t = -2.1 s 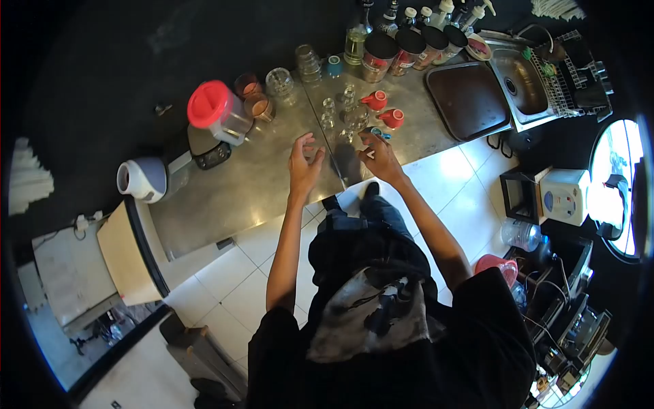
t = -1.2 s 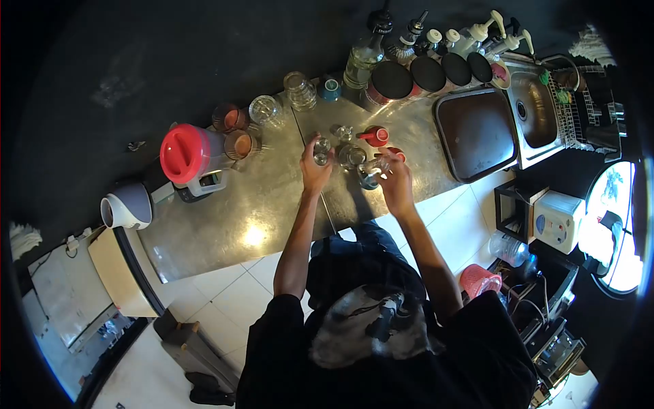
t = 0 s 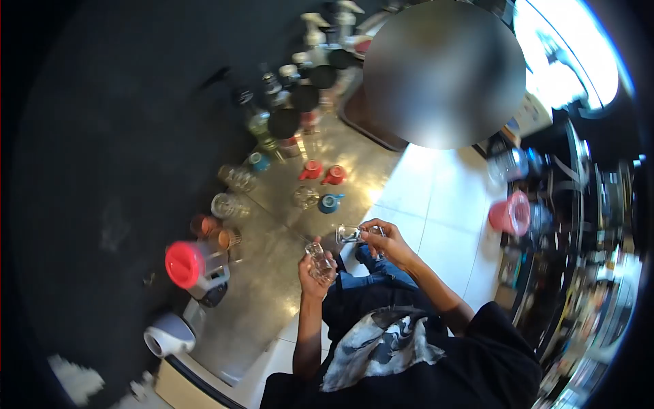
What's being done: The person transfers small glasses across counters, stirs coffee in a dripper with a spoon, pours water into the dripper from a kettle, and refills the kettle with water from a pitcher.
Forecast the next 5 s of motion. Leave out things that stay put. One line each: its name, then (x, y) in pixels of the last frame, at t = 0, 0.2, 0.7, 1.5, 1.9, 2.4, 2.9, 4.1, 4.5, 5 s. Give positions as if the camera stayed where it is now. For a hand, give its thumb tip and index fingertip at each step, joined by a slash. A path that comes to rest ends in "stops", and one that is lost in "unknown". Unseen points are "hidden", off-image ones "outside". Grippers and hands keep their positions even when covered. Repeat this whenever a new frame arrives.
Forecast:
clear shot glass: (376, 234) (436, 248) (521, 313) (553, 332) (570, 367) (563, 346) stops
clear shot glass: (349, 234) (410, 238) (517, 287) (575, 305) (586, 311) (593, 318) (592, 325) (580, 328) (580, 324) (584, 322)
clear shot glass: (324, 270) (368, 270) (463, 282) (546, 293) (568, 298) (580, 312) (580, 318) (552, 344) stops
clear shot glass: (317, 256) (380, 257) (496, 288) (565, 299) (580, 305) (588, 314) (587, 320) (576, 321) stops
left hand: (302, 251)/(312, 236) (384, 254)/(394, 234) (520, 295)/(516, 290) (581, 300)/(574, 302) (590, 308)/(587, 309) (596, 322)/(593, 317) (592, 328)/(591, 325) (580, 331)/(580, 327) (579, 328)/(580, 324) (583, 326)/(583, 322)
right hand: (362, 236)/(360, 230) (420, 246)/(420, 238) (515, 302)/(522, 297) (553, 333)/(552, 331) (570, 366)/(566, 368) (562, 344)/(563, 345) (560, 343)/(560, 346) stops

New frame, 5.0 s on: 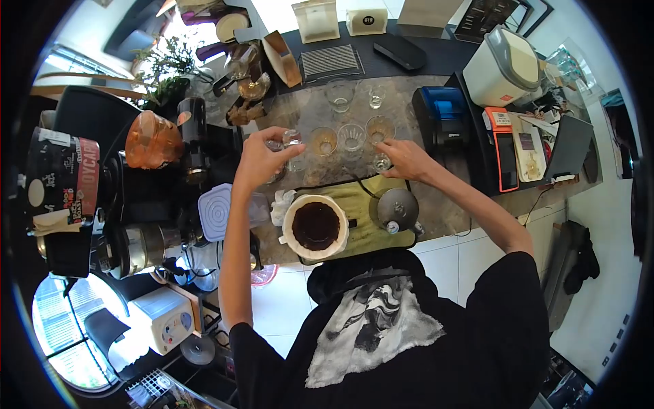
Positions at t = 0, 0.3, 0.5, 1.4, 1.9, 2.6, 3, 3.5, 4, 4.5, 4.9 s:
clear shot glass: (290, 139) (290, 137) (288, 136) (298, 102) (310, 110) stops
clear shot glass: (294, 163) (295, 162) (293, 161) (268, 136) (301, 142) (316, 142) (311, 163) (316, 148) (326, 137) (327, 164) (321, 168)
left hand: (303, 147)/(292, 140) (301, 146)/(291, 139) (299, 146)/(289, 138) (279, 134)/(273, 121) (310, 144)/(299, 134) (267, 110)/(259, 97) (271, 131)/(266, 119) (281, 131)/(278, 117) (319, 165)/(315, 121) (316, 148)/(315, 118) (312, 147)/(313, 117)
right hand: (385, 174)/(380, 152) (385, 169)/(380, 145) (380, 163)/(373, 137) (300, 106)/(294, 92) (311, 112)/(303, 98) (322, 151)/(309, 133) (320, 168)/(303, 156) (324, 150)/(309, 140) (337, 144)/(320, 127) (336, 167)/(327, 156) (324, 174)/(322, 163)

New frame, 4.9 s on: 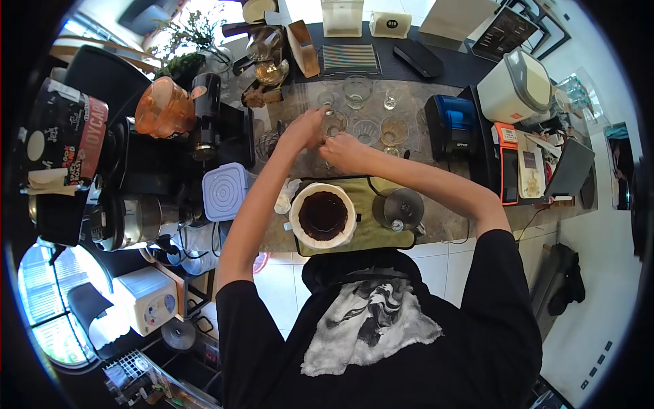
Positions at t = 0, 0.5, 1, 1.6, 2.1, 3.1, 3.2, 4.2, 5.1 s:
left hand: (324, 139)/(328, 109) (330, 141)/(329, 105) (328, 149)/(322, 105) (337, 143)/(331, 109) (322, 161)/(323, 124) (336, 161)/(340, 139) (337, 154)/(338, 132) (277, 230)/(279, 220) (294, 224)/(298, 216)
right hand: (333, 166)/(333, 156) (368, 145)/(362, 115) (378, 136)/(377, 100) (386, 133)/(393, 106) (390, 164)/(392, 142) (394, 155)/(395, 136) (401, 151)/(404, 135) (278, 139)/(278, 138) (293, 136)/(305, 133)

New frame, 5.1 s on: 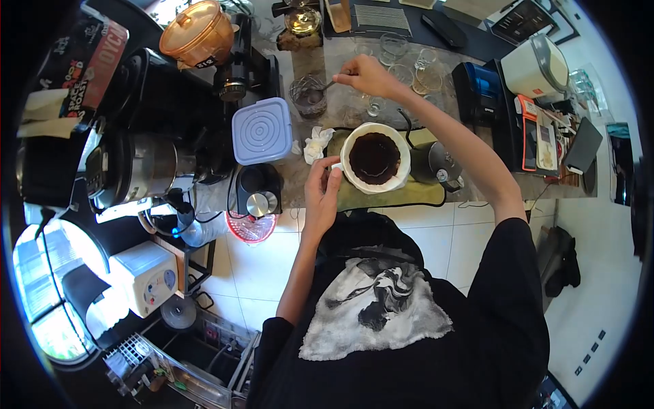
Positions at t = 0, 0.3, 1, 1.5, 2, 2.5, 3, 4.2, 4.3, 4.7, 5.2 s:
metal spoon: (325, 86) (318, 80) (420, 134) (405, 148) (399, 147) (406, 152) (400, 154) (415, 147) (414, 153) (410, 161) (411, 143)
left hand: (338, 169)/(339, 162) (339, 164)/(339, 161) (336, 154)/(343, 166) (339, 153)/(343, 166) (342, 153)/(346, 165) (337, 150)/(346, 163) (338, 152)/(346, 165) (342, 149)/(353, 161) (341, 150)/(354, 159) (344, 149)/(356, 161) (341, 149)/(353, 152)
right hand: (334, 80)/(344, 80) (331, 68)/(339, 74) (444, 106)/(444, 115) (422, 137)/(428, 141) (419, 133)/(418, 148) (426, 140)/(430, 152) (414, 153)/(415, 150) (442, 137)/(443, 150) (439, 144)/(442, 151) (418, 159)/(425, 156) (424, 133)/(429, 138)

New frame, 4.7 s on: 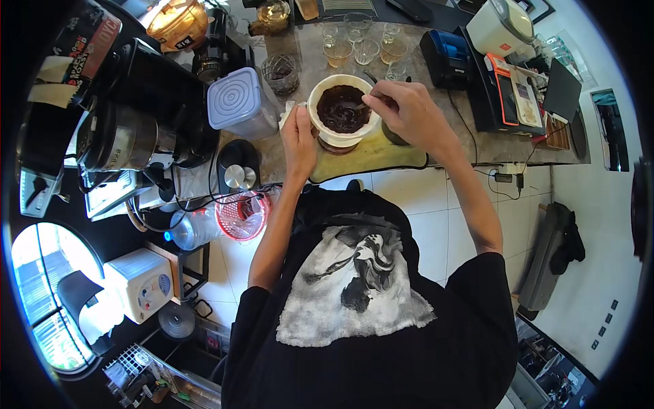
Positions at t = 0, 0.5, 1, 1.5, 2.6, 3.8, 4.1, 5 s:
right hand: (368, 100)/(378, 99) (377, 83)/(385, 90) (385, 73)/(390, 88) (371, 91)/(381, 89) (373, 96)/(383, 99) (378, 94)/(388, 101) (372, 95)/(381, 96) (367, 99)/(374, 99)

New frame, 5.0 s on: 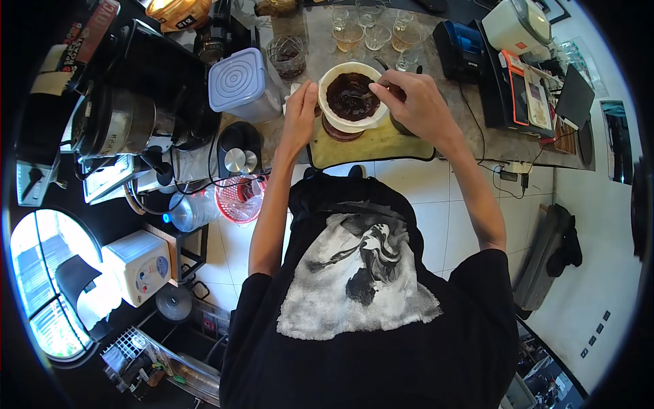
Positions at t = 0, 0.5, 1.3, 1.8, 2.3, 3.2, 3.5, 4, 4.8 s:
metal spoon: (368, 94) (375, 83) (365, 90) (368, 81) (365, 91) (372, 81) (367, 86) (381, 84) (382, 87)
left hand: (314, 84)/(321, 100) (314, 86)/(322, 100) (313, 86)/(318, 102) (310, 87)/(319, 103) (309, 87)/(320, 101) (309, 92)/(319, 102) (313, 94)/(323, 103) (317, 97)/(329, 108) (317, 100)/(323, 105)
right hand: (375, 87)/(383, 87) (380, 77)/(393, 83) (373, 86)/(380, 84) (374, 67)/(386, 74) (377, 89)/(383, 86) (388, 66)/(400, 78) (378, 84)/(389, 92) (390, 80)/(398, 87) (403, 89)/(411, 90)

